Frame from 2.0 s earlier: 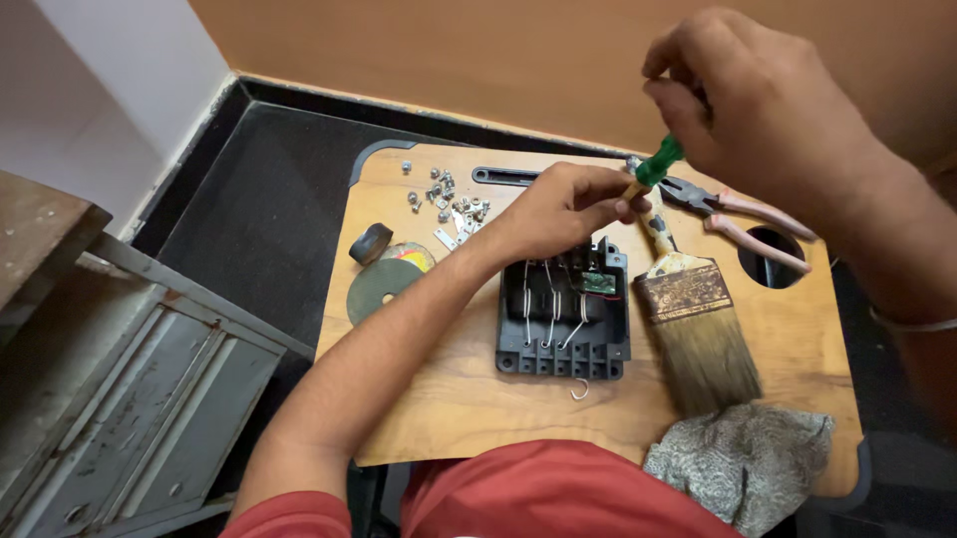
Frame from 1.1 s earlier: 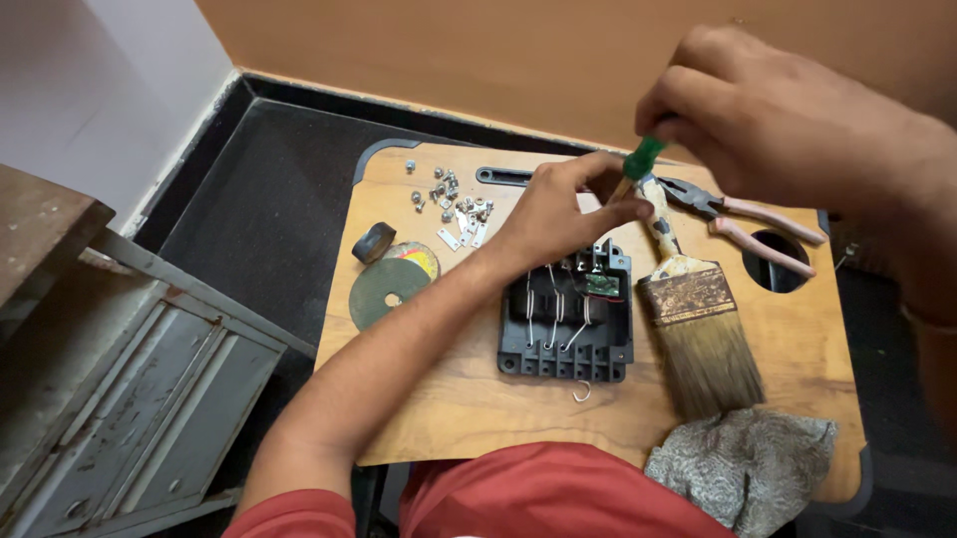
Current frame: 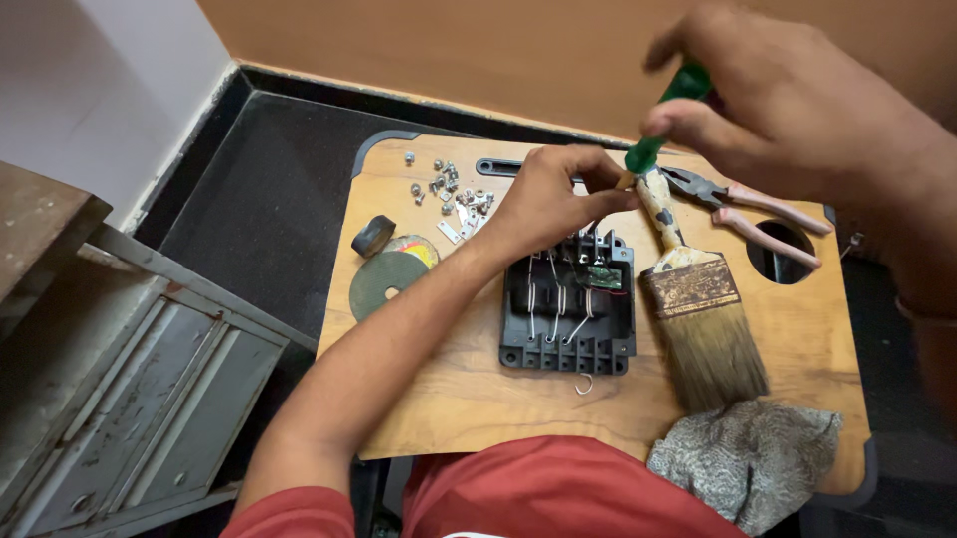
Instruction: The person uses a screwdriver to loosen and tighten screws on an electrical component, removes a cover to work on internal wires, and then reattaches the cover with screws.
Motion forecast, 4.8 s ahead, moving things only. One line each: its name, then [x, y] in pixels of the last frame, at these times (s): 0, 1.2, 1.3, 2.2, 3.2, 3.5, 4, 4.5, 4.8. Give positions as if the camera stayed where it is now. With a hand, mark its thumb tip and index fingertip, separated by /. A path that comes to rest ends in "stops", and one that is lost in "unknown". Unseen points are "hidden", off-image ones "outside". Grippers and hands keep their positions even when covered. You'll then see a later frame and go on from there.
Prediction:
green-handled screwdriver: [637, 161] [647, 126] [636, 129] [626, 143] [633, 180] [630, 181] [627, 179] stops
left hand: [633, 203]/[626, 193] [567, 184]/[570, 176] [557, 163]/[565, 155] [463, 199]/[462, 192] [573, 230]/[579, 217] stops
right hand: [664, 118]/[673, 56] [689, 114]/[709, 73] [672, 141]/[695, 94] [670, 151]/[690, 111] [681, 158]/[709, 87] [674, 161]/[703, 90] [670, 154]/[699, 81] [667, 151]/[694, 80] [662, 155]/[688, 84]

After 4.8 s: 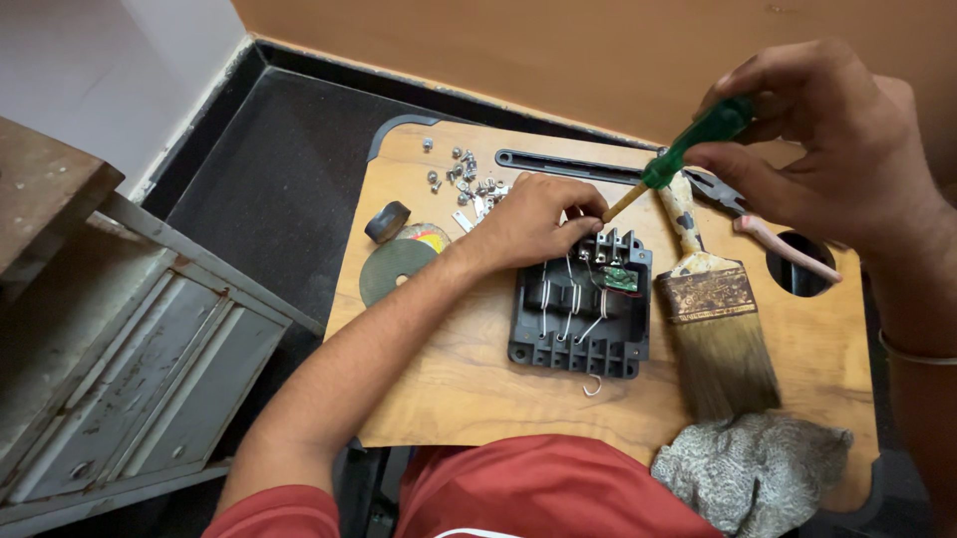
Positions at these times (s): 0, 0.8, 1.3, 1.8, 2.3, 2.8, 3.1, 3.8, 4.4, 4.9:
green-handled screwdriver: [655, 176] [647, 166] [643, 165] [641, 163] [641, 161] [646, 160] [647, 159] [643, 158] [653, 167] [645, 161]
left hand: [597, 225]/[601, 216] [578, 235]/[581, 227] [631, 196]/[630, 178] [648, 191]/[652, 170] [641, 191]/[635, 180] [644, 197]/[635, 180] [648, 186]/[652, 169] [656, 187]/[654, 178] [652, 204]/[633, 192] [650, 205]/[626, 189]
right hand: [701, 154]/[737, 80] [677, 57]/[659, 101] [706, 135]/[673, 123] [682, 144]/[662, 101] [669, 125]/[684, 38] [679, 112]/[710, 73] [667, 155]/[682, 55] [687, 121]/[655, 86] [671, 134]/[696, 61] [667, 133]/[699, 77]

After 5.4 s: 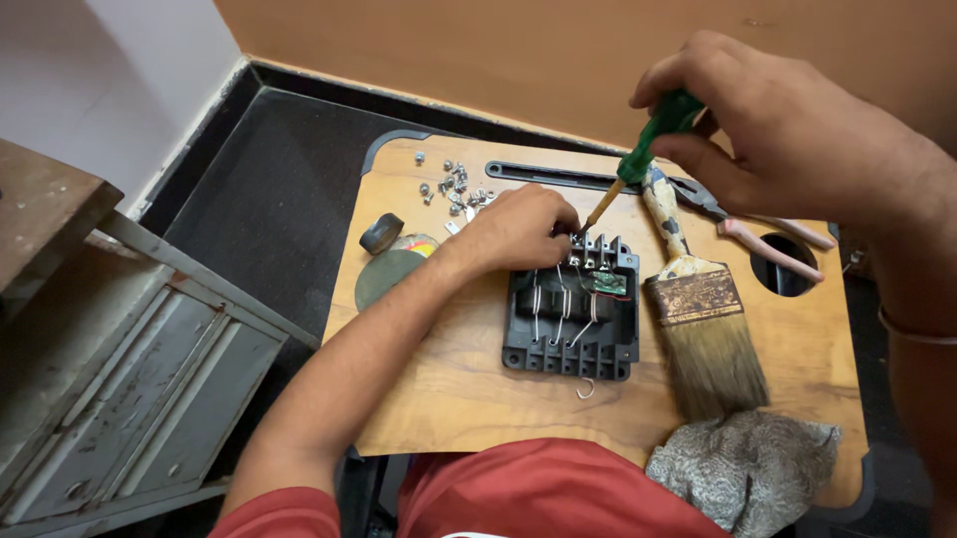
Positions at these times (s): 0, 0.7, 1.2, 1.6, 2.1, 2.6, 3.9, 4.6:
green-handled screwdriver: [631, 172] [628, 173] [630, 172] [649, 153] [730, 124] [698, 161] [642, 162] [638, 166]
small silver screw: [577, 239] [579, 236] [579, 235] [585, 213] hidden hidden hidden hidden
left hand: [557, 244]/[568, 232] [570, 243]/[567, 238] [569, 238]/[576, 233] [578, 224]/[588, 215] [518, 193]/[518, 185] [507, 212]/[509, 206] [580, 219]/[569, 236] [581, 220]/[570, 235]
right hand: [667, 149]/[657, 91] [657, 157]/[654, 105] [658, 158]/[660, 102] [682, 129]/[700, 78] [797, 109]/[827, 65] [754, 132]/[784, 88] [631, 174]/[634, 135] [629, 176]/[639, 141]

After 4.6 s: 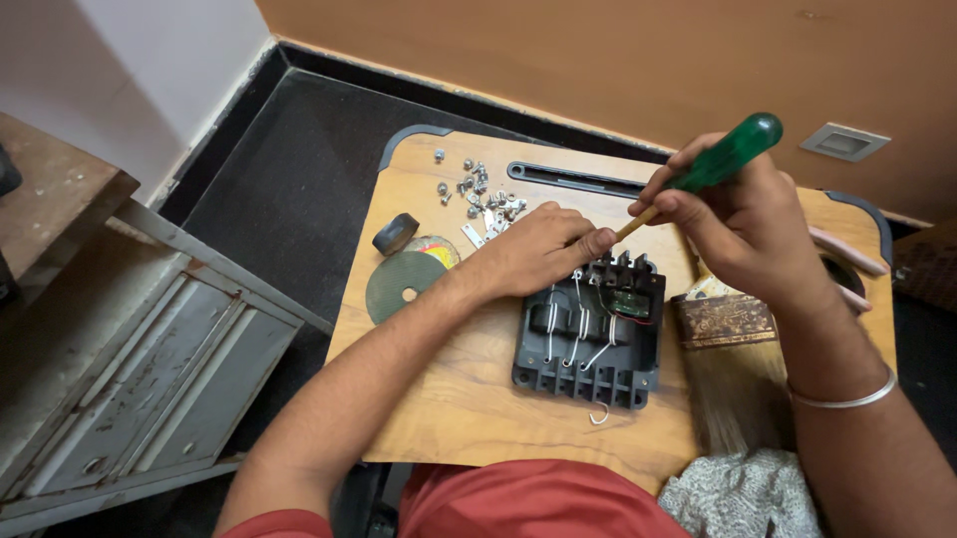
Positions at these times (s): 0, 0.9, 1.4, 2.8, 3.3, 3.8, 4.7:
green-handled screwdriver: [676, 190] [713, 177] [725, 181] [674, 200] [629, 187] [624, 183] [636, 196]
left hand: [608, 239]/[595, 251] [576, 209]/[585, 200] [525, 221]/[534, 211] [577, 233]/[589, 224] [583, 272]/[573, 250] [596, 234]/[607, 203] [640, 233]/[623, 216]
right hand: [665, 199]/[679, 163] [711, 189]/[735, 148] [714, 184]/[742, 151] [684, 148]/[704, 105] [705, 65]/[669, 138] [650, 135]/[655, 106] [673, 149]/[680, 80]

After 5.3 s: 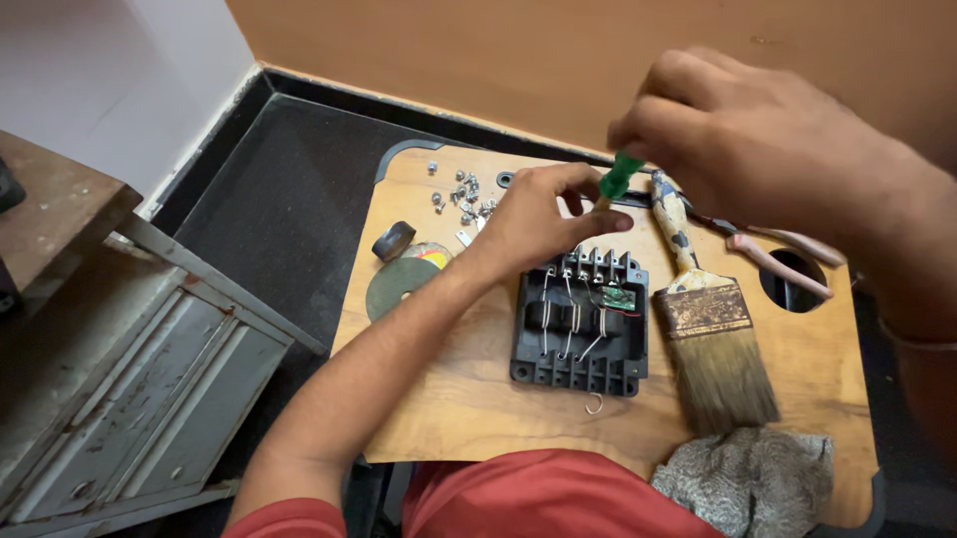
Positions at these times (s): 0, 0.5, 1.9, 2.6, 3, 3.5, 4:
green-handled screwdriver: [615, 184] [616, 179] [629, 183] [640, 183] [613, 186] [638, 169] [645, 152]
small silver screw with washer: hidden hidden hidden hidden [574, 247] [576, 239] [559, 184]
left hand: [624, 226]/[602, 206] [608, 211]/[617, 198] [617, 230]/[595, 214] [612, 241]/[585, 218] [570, 281]/[562, 250] [575, 246]/[574, 237] [551, 179]/[562, 167]
right hand: [644, 153]/[622, 128] [644, 163]/[634, 96] [652, 154]/[670, 108] [643, 155]/[680, 114] [621, 182]/[610, 140] [648, 165]/[650, 126] [657, 164]/[662, 117]

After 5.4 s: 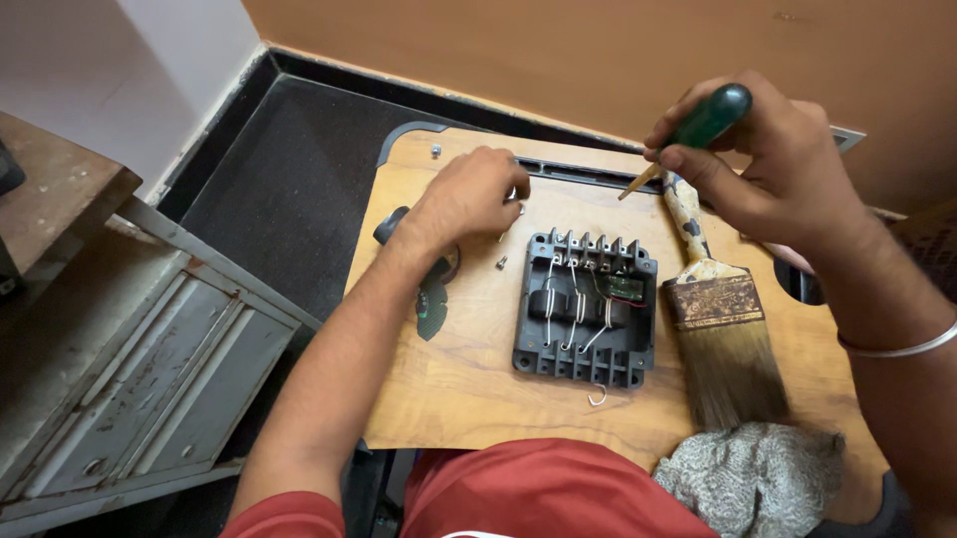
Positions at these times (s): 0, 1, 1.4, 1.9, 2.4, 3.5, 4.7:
green-handled screwdriver: [674, 148] [667, 136] [666, 143] [788, 229] [900, 498] [828, 228] [604, 168]
left hand: [512, 207]/[517, 198] [542, 164]/[528, 158] [513, 193]/[503, 185] [508, 179]/[495, 180] [520, 168]/[499, 169] [555, 198]/[550, 190] [560, 221]/[578, 206]
right hand: [667, 158]/[684, 125] [664, 130]/[683, 103] [661, 136]/[682, 115] [762, 190]/[796, 180] outside outside/[920, 246] [659, 36]/[631, 128]

